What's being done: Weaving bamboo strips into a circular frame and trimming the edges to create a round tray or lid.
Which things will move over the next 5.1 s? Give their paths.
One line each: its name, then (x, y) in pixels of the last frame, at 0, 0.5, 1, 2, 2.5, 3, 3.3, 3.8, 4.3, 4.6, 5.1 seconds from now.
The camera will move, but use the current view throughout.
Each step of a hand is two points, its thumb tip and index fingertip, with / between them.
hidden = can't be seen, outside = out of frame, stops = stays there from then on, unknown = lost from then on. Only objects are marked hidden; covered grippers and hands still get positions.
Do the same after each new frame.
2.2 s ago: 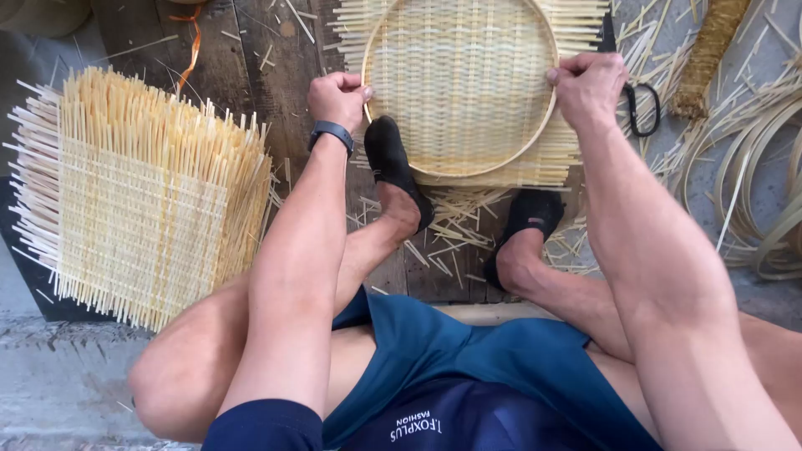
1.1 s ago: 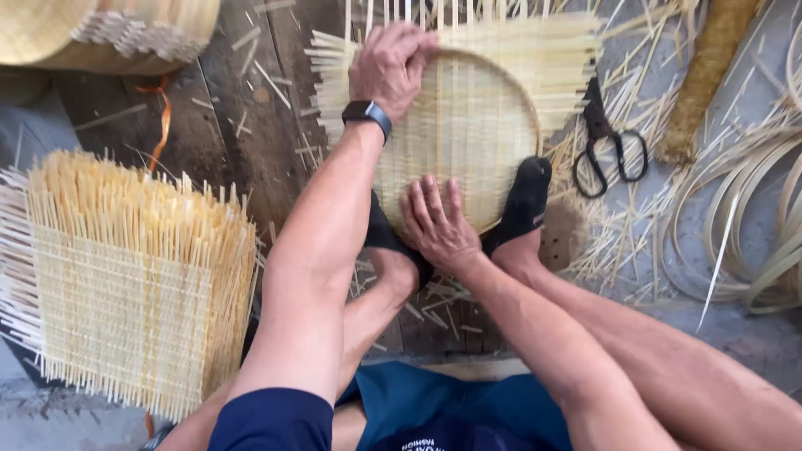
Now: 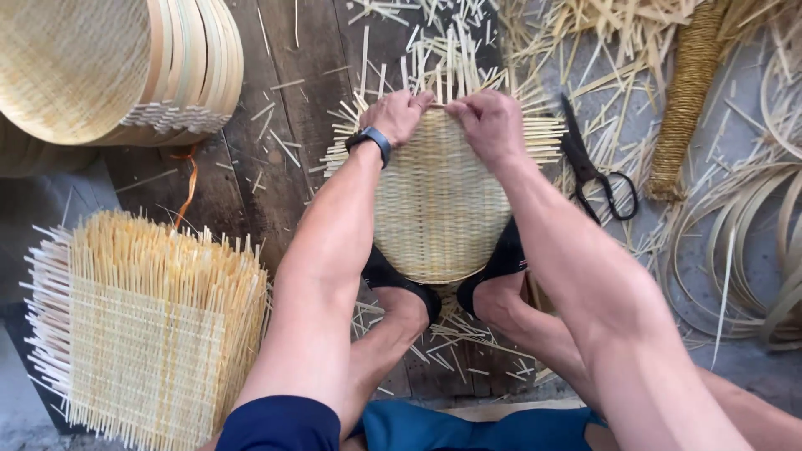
woven bamboo mat: (441, 188) (440, 194) (430, 191) (445, 178) (456, 164) (453, 185) (436, 182) (436, 174) (435, 180) (438, 185) (436, 191)
thin bamboo hoop: (441, 193) (443, 197) (432, 194) (444, 187) (456, 174) (450, 181) (429, 180) (433, 172) (434, 181) (437, 186) (437, 192)
round wooden mold with two handles: hidden hidden hidden hidden hidden (448, 180) (429, 178) (433, 171) (435, 179) (438, 186) (437, 192)
large black scissors: (586, 169) (586, 169) (586, 169) (586, 169) (586, 169) (586, 169) (578, 166) (582, 175) (545, 144) (518, 129) (515, 128)
left hand: (432, 92)/(414, 110) (429, 96)/(412, 118) (348, 152)/(348, 152) (393, 171)/(360, 160) (343, 170)/(350, 152) (372, 164)/(346, 152) (471, 165)/(377, 166) (467, 203)/(408, 122) (461, 209)/(416, 128) (462, 219)/(422, 134) (448, 235)/(444, 140)
right hand: (453, 103)/(466, 113) (501, 114)/(502, 143) (354, 135)/(386, 124) (527, 209)/(544, 208) (570, 172)/(566, 171) (570, 169)/(556, 163) (574, 211)/(609, 185) (568, 199)/(597, 201) (563, 162)/(586, 167) (534, 140)/(566, 128) (534, 143)/(563, 132)

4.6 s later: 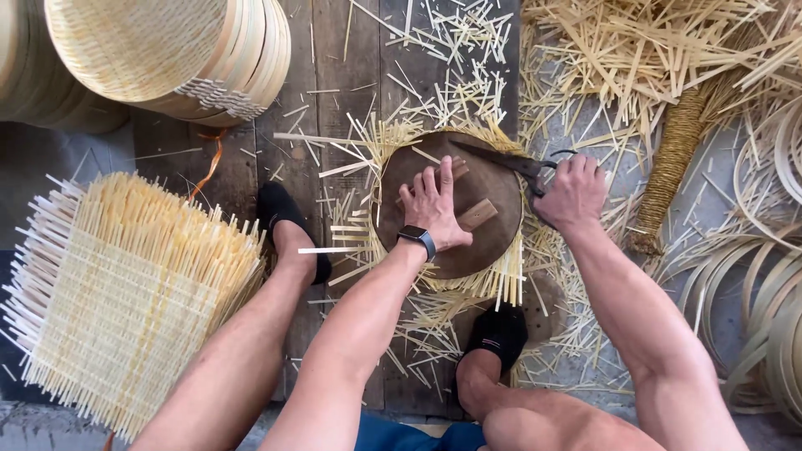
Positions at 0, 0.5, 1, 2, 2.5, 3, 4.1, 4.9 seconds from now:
woven bamboo mat: (447, 207) (445, 212) (443, 212) (439, 213) (433, 209) stops
thin bamboo hoop: (449, 205) (448, 211) (447, 212) (440, 214) (437, 212) (438, 214) (436, 212) (431, 214)
round wooden mold with two handles: (450, 205) (447, 211) (445, 213) (438, 215) (435, 213) (436, 215) (434, 212) (428, 213)
large black scissors: (526, 167) (522, 166) (541, 201) (541, 181) (537, 180) (527, 178) (528, 177) (504, 167)
left hand: (467, 241)/(443, 156) (452, 254)/(462, 164) (483, 173)/(427, 165) (492, 220)/(462, 183) (472, 228)/(447, 170) (462, 242)/(463, 181) (445, 252)/(474, 214) (423, 267)/(455, 246)
right hand: (539, 179)/(568, 173) (538, 182)/(565, 176) (552, 220)/(578, 218) (567, 189)/(585, 202) (566, 194)/(580, 195) (555, 206)/(577, 209) (550, 193)/(573, 181) (536, 178)/(548, 183)

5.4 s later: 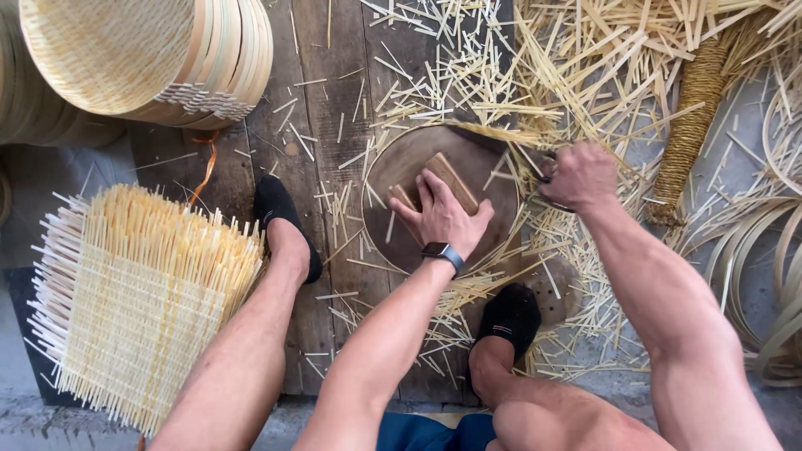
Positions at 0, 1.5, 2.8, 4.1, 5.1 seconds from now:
thin bamboo hoop: (441, 202) (446, 212) (442, 213) (443, 202) (466, 172)
round wooden mold with two handles: (441, 200) (446, 212) (444, 216) (442, 203) (477, 196)
large black scissors: (526, 155) (511, 151) (606, 160) stops
left hand: (488, 206)/(422, 169) (455, 262)/(472, 194) (496, 161)/(485, 152) (394, 244)/(401, 250) (454, 185)/(438, 153)
right hand: (549, 174)/(571, 167) (540, 173)/(562, 147) (514, 212)/(522, 215) (502, 238)/(500, 240) (469, 199)/(462, 186)

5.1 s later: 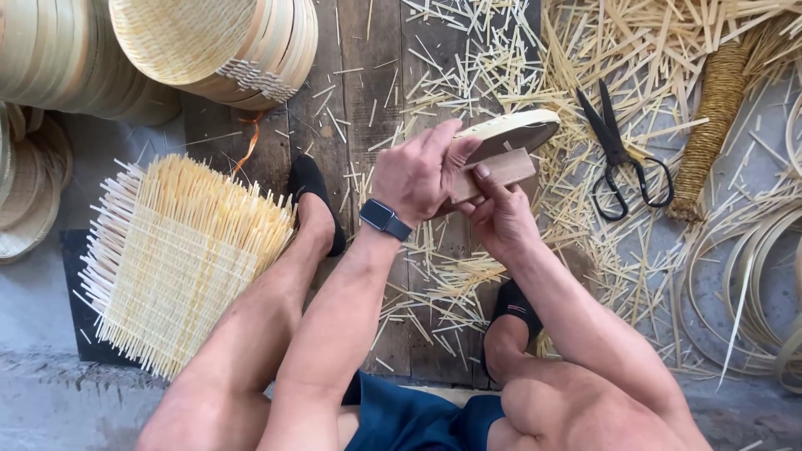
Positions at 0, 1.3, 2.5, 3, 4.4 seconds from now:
woven bamboo mat: (482, 135) (397, 139) (377, 49) (169, 6) (198, 33)
thin bamboo hoop: (482, 144) (397, 139) (377, 49) (169, 6) (198, 33)
round wooden mold with two handles: (491, 167) (495, 180) (473, 173) stops
left hand: (472, 145)/(458, 122) (314, 67)/(314, 117) (343, 138)/(351, 121) (219, 63)/(229, 37) (118, 286)/(118, 263)
right hand: (483, 173)/(477, 165) (510, 241)/(499, 221) (497, 275)/(491, 270) stops

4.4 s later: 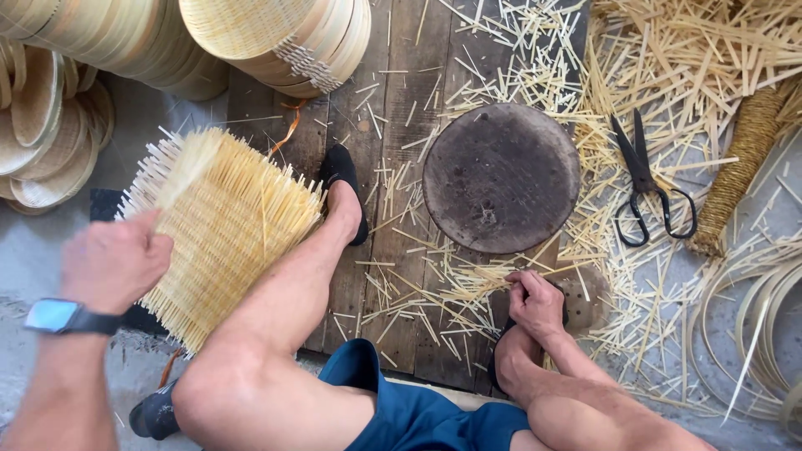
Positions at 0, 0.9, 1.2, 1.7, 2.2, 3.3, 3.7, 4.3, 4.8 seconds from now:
woven bamboo mat: (219, 238) (509, 171) (512, 169) (510, 170) (508, 166) (523, 172) stops
thin bamboo hoop: hidden hidden hidden hidden hidden (628, 189) (620, 253) (569, 108) (555, 93)
left hand: (161, 235)/(162, 215) (432, 169)/(420, 157) (432, 167)/(425, 158) (485, 254)/(522, 194) (487, 249)/(518, 196) (498, 118)/(536, 130) (499, 104)/(510, 181) (417, 99)/(455, 104) (418, 92)/(430, 117)
right hand: (517, 282)/(510, 277) (587, 187)/(592, 177) (588, 186)/(593, 176) (591, 190)/(595, 182) outside (592, 138)/(664, 65) (520, 161)/(589, 163) (767, 81)/(704, 109) (718, 97)/(664, 125)

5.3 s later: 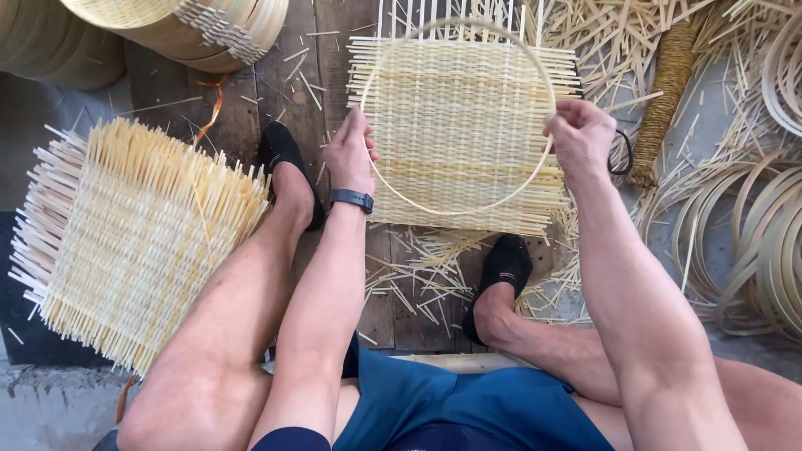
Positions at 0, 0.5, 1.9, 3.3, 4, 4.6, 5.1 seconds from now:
woven bamboo mat: (460, 132) (460, 132) (460, 132) (462, 136) (448, 146) (445, 131) (431, 155)
thin bamboo hoop: (457, 116) (449, 137) (458, 126) (459, 145) (447, 148) (445, 132) (431, 157)
left hand: (357, 112)/(360, 107) (367, 145)/(360, 137) (387, 109)/(371, 84) (454, 51)/(436, 79) (396, 71)/(388, 97) (353, 120)/(353, 134) (352, 116)/(366, 136)
right hand: (548, 115)/(552, 107) (525, 140)/(535, 131) (475, 155)/(504, 108) (477, 58)/(475, 64) (520, 74)/(505, 115) (651, 104)/(667, 131) (503, 156)/(510, 169)

